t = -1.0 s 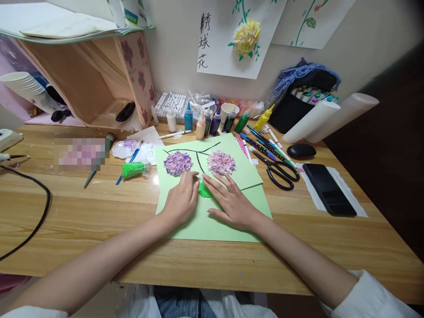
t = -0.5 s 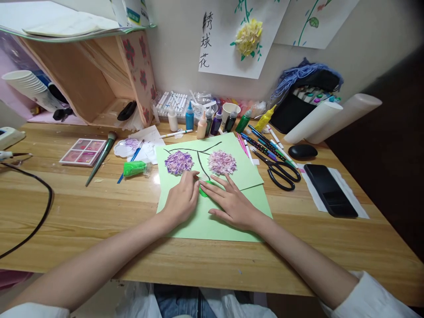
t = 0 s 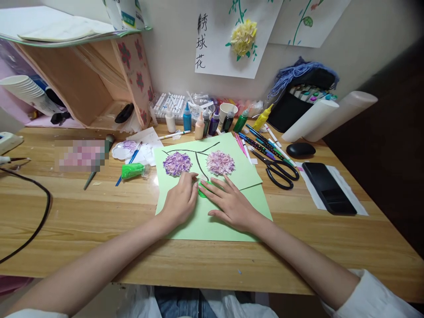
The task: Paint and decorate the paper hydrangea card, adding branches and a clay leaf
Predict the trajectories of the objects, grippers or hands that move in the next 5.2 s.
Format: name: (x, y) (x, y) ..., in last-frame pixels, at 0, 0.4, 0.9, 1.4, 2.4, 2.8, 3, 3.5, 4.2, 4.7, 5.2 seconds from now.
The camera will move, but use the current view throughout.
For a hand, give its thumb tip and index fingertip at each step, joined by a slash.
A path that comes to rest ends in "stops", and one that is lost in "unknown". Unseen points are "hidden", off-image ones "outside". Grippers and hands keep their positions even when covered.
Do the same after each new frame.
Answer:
left hand: (197, 183)/(199, 177) (196, 185)/(199, 179) (199, 192)/(204, 183) (206, 211)/(211, 195) (215, 216)/(220, 188) (205, 214)/(215, 194) (196, 206)/(211, 189) (202, 217)/(208, 183) (185, 190)/(192, 170) (183, 187)/(192, 171) (183, 187)/(192, 173)
right hand: (206, 214)/(198, 187) (206, 215)/(200, 185) (214, 207)/(208, 183) (218, 202)/(207, 193) (236, 184)/(224, 183) (251, 169)/(256, 172) (246, 175)/(254, 180) (244, 176)/(252, 180) (198, 211)/(193, 196) (196, 211)/(192, 190) (192, 210)/(190, 189)

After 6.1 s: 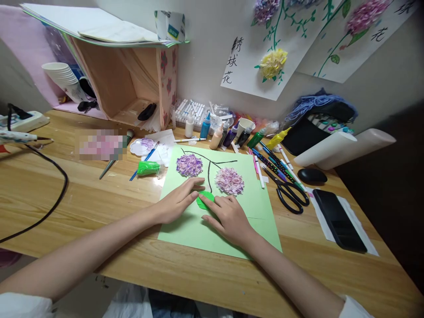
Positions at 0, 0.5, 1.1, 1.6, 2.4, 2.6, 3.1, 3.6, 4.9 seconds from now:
left hand: (199, 192)/(207, 181) (200, 193)/(208, 182) (199, 193)/(207, 182) (199, 192)/(207, 182) (202, 224)/(207, 197) (205, 233)/(208, 199) (208, 245)/(215, 203) (212, 235)/(218, 199) (206, 213)/(212, 200)
right hand: (204, 217)/(201, 197) (208, 219)/(203, 203) (212, 218)/(200, 205) (215, 215)/(203, 206) (219, 210)/(211, 199) (225, 216)/(214, 206) (227, 214)/(216, 201) (232, 213)/(219, 204) (218, 220)/(206, 201)

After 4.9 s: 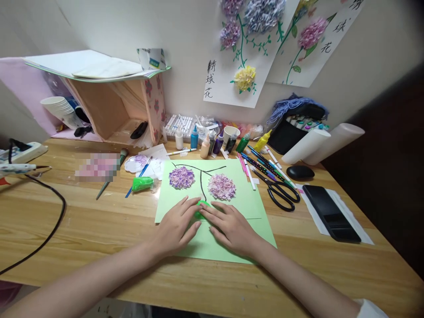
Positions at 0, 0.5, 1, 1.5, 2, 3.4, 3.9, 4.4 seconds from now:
green clay packet: (142, 184) (141, 183) (155, 181) (209, 183) (230, 196) (235, 201) (233, 199) (237, 190)
left hand: (199, 221)/(205, 208) (146, 188)/(144, 169) (163, 185)/(160, 175) (218, 193)/(211, 179) (249, 185)/(242, 191) (249, 187)/(241, 196) (245, 185)/(239, 193) (251, 201)/(242, 188)
right hand: (213, 227)/(200, 210) (217, 229)/(198, 217) (197, 207)/(196, 211) (229, 188)/(231, 197) (254, 194)/(252, 203) (248, 194)/(254, 210) (244, 196)/(248, 210) (251, 191)/(254, 206)

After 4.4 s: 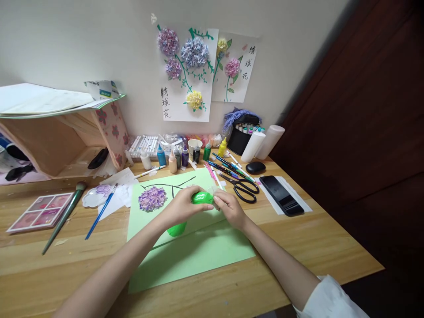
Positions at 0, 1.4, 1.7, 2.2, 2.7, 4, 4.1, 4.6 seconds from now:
green clay packet: (203, 199) (206, 192) (200, 184) (205, 188) (209, 182) (213, 190) stops
left hand: (215, 206)/(208, 196) (200, 202)/(197, 203) (210, 199)/(203, 192) (207, 202)/(204, 190) (208, 194)/(200, 181) (213, 202)/(206, 184) (215, 204)/(209, 190) (217, 202)/(211, 212)
right hand: (215, 196)/(220, 209) (205, 202)/(207, 207) (207, 199)/(207, 201) (208, 202)/(212, 204) (210, 196)/(214, 198) (207, 202)/(206, 201) (209, 201)/(207, 201) (209, 201)/(214, 213)

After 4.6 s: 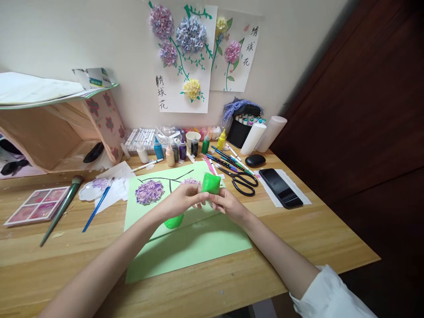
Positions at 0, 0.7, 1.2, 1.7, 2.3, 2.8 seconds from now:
green clay packet: (211, 185) (206, 184) (207, 182) (208, 181) (235, 159) (235, 159)
left hand: (213, 195)/(207, 205) (212, 201)/(209, 202) (210, 194)/(202, 204) (211, 190)/(204, 202) (174, 204)/(170, 197) (166, 220)/(161, 211)
right hand: (206, 195)/(210, 206) (205, 193)/(204, 191) (205, 193)/(204, 197) (208, 188)/(208, 196) (200, 204)/(192, 202) (178, 239)/(166, 224)

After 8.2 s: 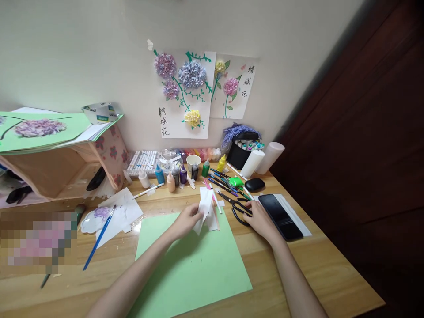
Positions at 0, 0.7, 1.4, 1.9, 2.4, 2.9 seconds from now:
black scissors: (237, 208) (237, 210) (212, 212) (192, 225) (189, 235) (190, 232)
folded white paper strip: (203, 209) (207, 203) (174, 229) (168, 195) (176, 201) (177, 202)
left hand: (205, 212)/(206, 215) (212, 211)/(210, 207) (190, 217)/(184, 222) (169, 193)/(159, 202) (177, 198)/(167, 207) (178, 199)/(168, 207)
right hand: (245, 214)/(245, 207) (229, 210)/(233, 213) (199, 211)/(202, 213) (193, 212)/(182, 230) (189, 224)/(181, 241) (187, 224)/(185, 240)

